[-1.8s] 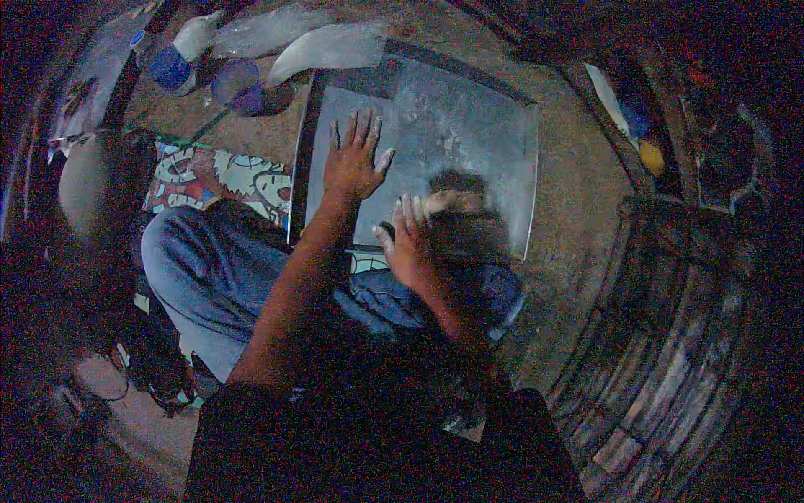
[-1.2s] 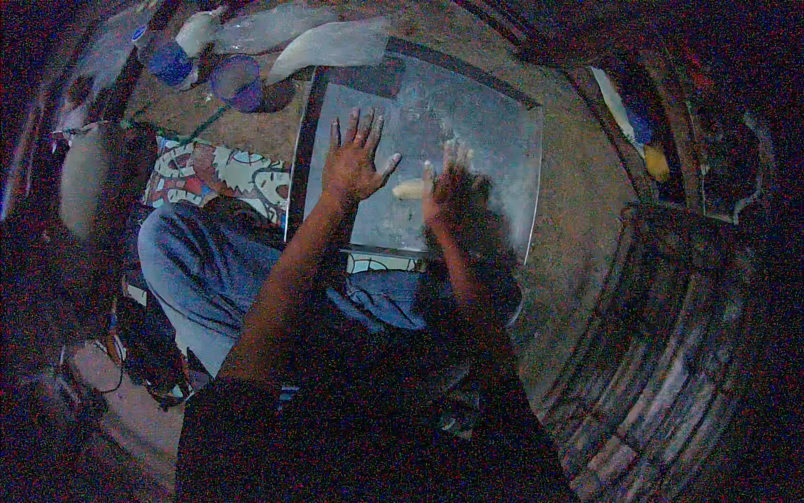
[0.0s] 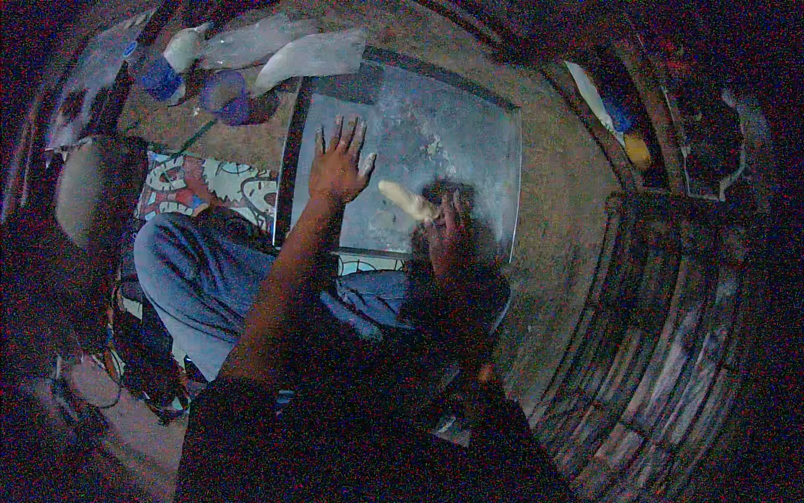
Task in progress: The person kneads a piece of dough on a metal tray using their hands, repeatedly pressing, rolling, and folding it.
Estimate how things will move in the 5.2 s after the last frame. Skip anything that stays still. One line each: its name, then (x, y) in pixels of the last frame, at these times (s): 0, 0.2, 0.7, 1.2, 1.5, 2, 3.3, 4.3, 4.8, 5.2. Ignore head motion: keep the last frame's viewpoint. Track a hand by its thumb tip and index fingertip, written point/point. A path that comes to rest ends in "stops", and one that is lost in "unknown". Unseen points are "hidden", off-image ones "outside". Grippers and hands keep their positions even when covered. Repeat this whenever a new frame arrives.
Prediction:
pale piece of dough: (410, 202) (408, 196) (412, 187) (406, 200) (403, 195) (388, 208) (391, 211) (411, 204) (403, 223) (379, 219)
right hand: (427, 223)/(444, 200) (436, 192)/(454, 178) (435, 164)/(438, 149) (419, 240)/(425, 226) (422, 192)/(433, 181) (383, 230)/(387, 208) (394, 229)/(411, 212) (407, 213)/(429, 175) (392, 203)/(398, 195) (395, 266)/(393, 233)

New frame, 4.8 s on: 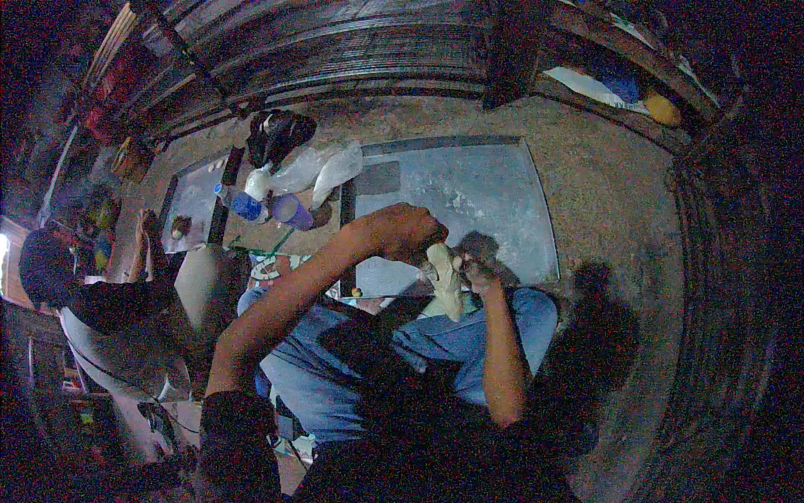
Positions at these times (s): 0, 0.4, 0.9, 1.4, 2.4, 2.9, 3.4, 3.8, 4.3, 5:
pale piece of dough: (445, 279) (411, 276) (410, 268) (439, 269) (415, 257) (414, 276) (451, 318) (439, 326) (444, 312) (431, 327)
left hand: (419, 260)/(427, 242) (371, 278)/(379, 261) (423, 288)/(418, 242) (438, 320)/(443, 302) (396, 250)/(432, 238) (430, 304)/(436, 280) (456, 351)/(462, 323) (391, 308)/(444, 295) (446, 349)/(451, 310) (393, 338)/(430, 289)
right hand: (444, 269)/(451, 261) (433, 310)/(433, 287) (415, 252)/(411, 236) (475, 236)/(480, 223) (423, 291)/(424, 252) (450, 294)/(481, 254) (446, 285)/(460, 287) (437, 296)/(446, 290) (456, 274)/(468, 233) (413, 308)/(430, 304)

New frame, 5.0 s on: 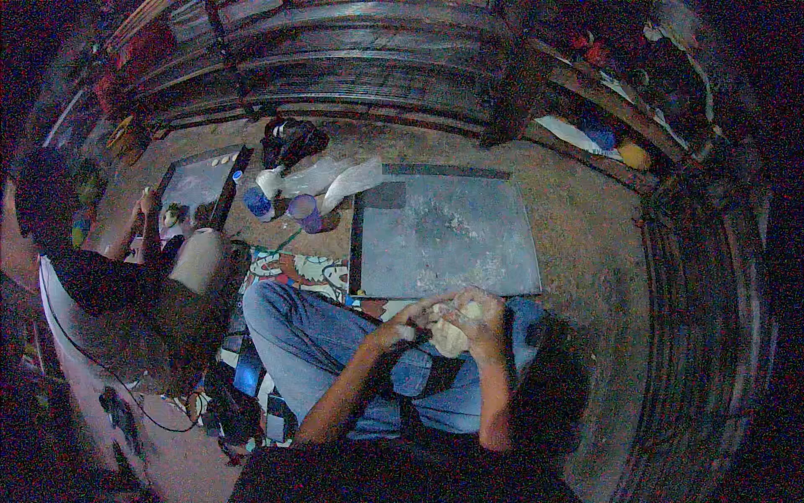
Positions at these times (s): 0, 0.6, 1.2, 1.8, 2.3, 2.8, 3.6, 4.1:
pale piece of dough: (452, 332) (451, 332) (451, 320) (440, 300) (467, 309) (483, 218) (490, 244) (454, 244)
left hand: (415, 341)/(447, 300) (447, 365)/(461, 335) (443, 344)/(454, 329) (434, 317)/(438, 309) (464, 341)/(470, 308) (434, 260)/(420, 223) (438, 296)/(440, 284) (439, 264)/(433, 243)
right hand: (440, 311)/(456, 309) (460, 298)/(467, 275) (445, 320)/(468, 302) (434, 313)/(461, 288) (480, 305)/(459, 291) (496, 205)/(482, 201) (488, 234)/(483, 234) (454, 263)/(459, 229)

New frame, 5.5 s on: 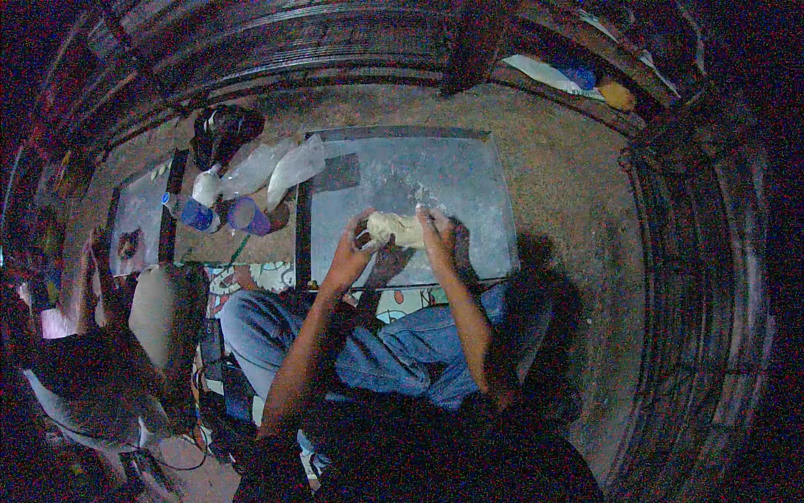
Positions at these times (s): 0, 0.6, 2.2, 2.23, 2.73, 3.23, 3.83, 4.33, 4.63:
pale piece of dough: (397, 230) (414, 232) (411, 202) (411, 203) (407, 259) (411, 211) (413, 249) (415, 230) (405, 258)
left hand: (384, 240)/(372, 212) (381, 260)/(378, 230) (384, 281)/(364, 225) unknown
right hand: (415, 215)/(423, 214) (420, 244)/(426, 210) (385, 178)/(395, 157) (385, 180)/(394, 159) (391, 268)/(393, 246) (382, 187)/(391, 168) (406, 237)/(417, 215) (412, 218)/(418, 201) (400, 268)/(406, 246)

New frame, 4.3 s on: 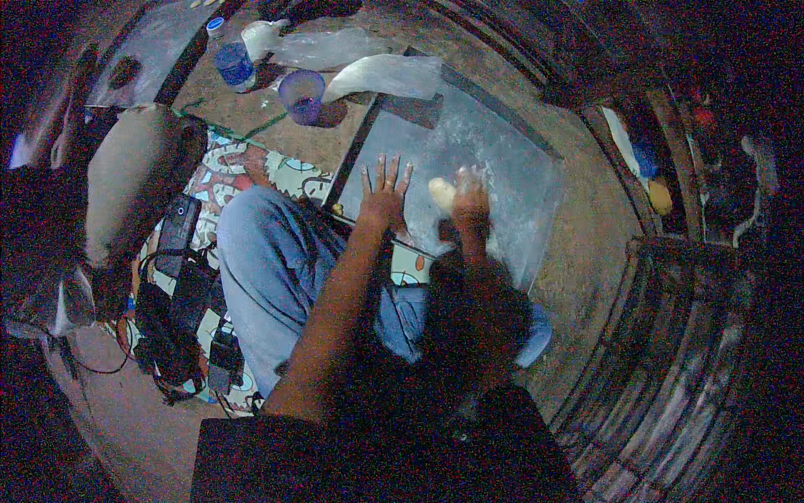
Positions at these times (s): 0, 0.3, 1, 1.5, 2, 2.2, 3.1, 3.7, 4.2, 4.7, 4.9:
pale piece of dough: (452, 197) (434, 222) (444, 196) (453, 204) (457, 205) (457, 228) (457, 225) (466, 186) (444, 220) (467, 185) (461, 195)
right hand: (456, 184)/(467, 171) (424, 229)/(441, 210) (432, 180)/(442, 161) (424, 169)/(448, 154) (419, 186)/(427, 168) (414, 227)/(424, 206) (433, 199)/(449, 181) (489, 156)/(498, 143) (446, 230)/(462, 216) (492, 148)/(505, 149) (480, 159)/(497, 158)

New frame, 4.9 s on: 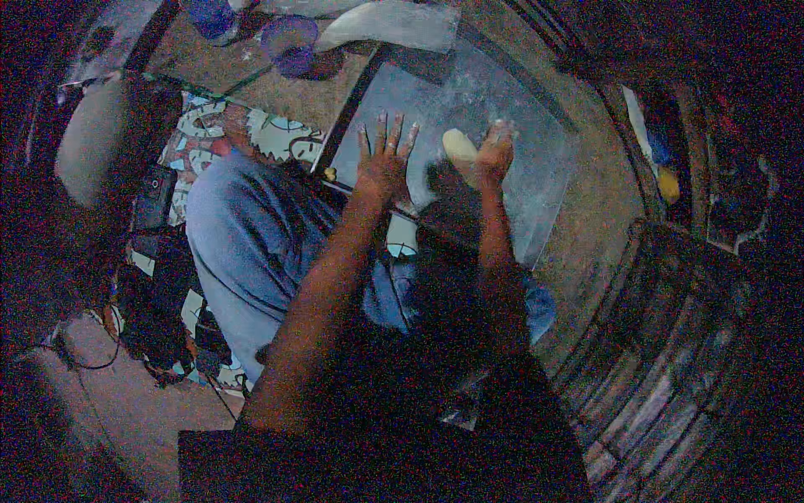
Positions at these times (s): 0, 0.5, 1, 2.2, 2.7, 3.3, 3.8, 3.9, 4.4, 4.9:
pale piece of dough: (466, 157) (447, 181) (462, 156) (457, 196) (473, 150) (464, 171) (472, 151) (473, 144) (455, 199) (478, 154)
right hand: (490, 122)/(507, 122) (425, 151)/(455, 136) (435, 125)/(443, 103) (422, 192)/(437, 167) (446, 96)/(464, 76) (448, 171)/(473, 148) (461, 109)/(484, 100) (467, 95)/(486, 83) (452, 194)/(466, 170) (490, 118)/(511, 108)

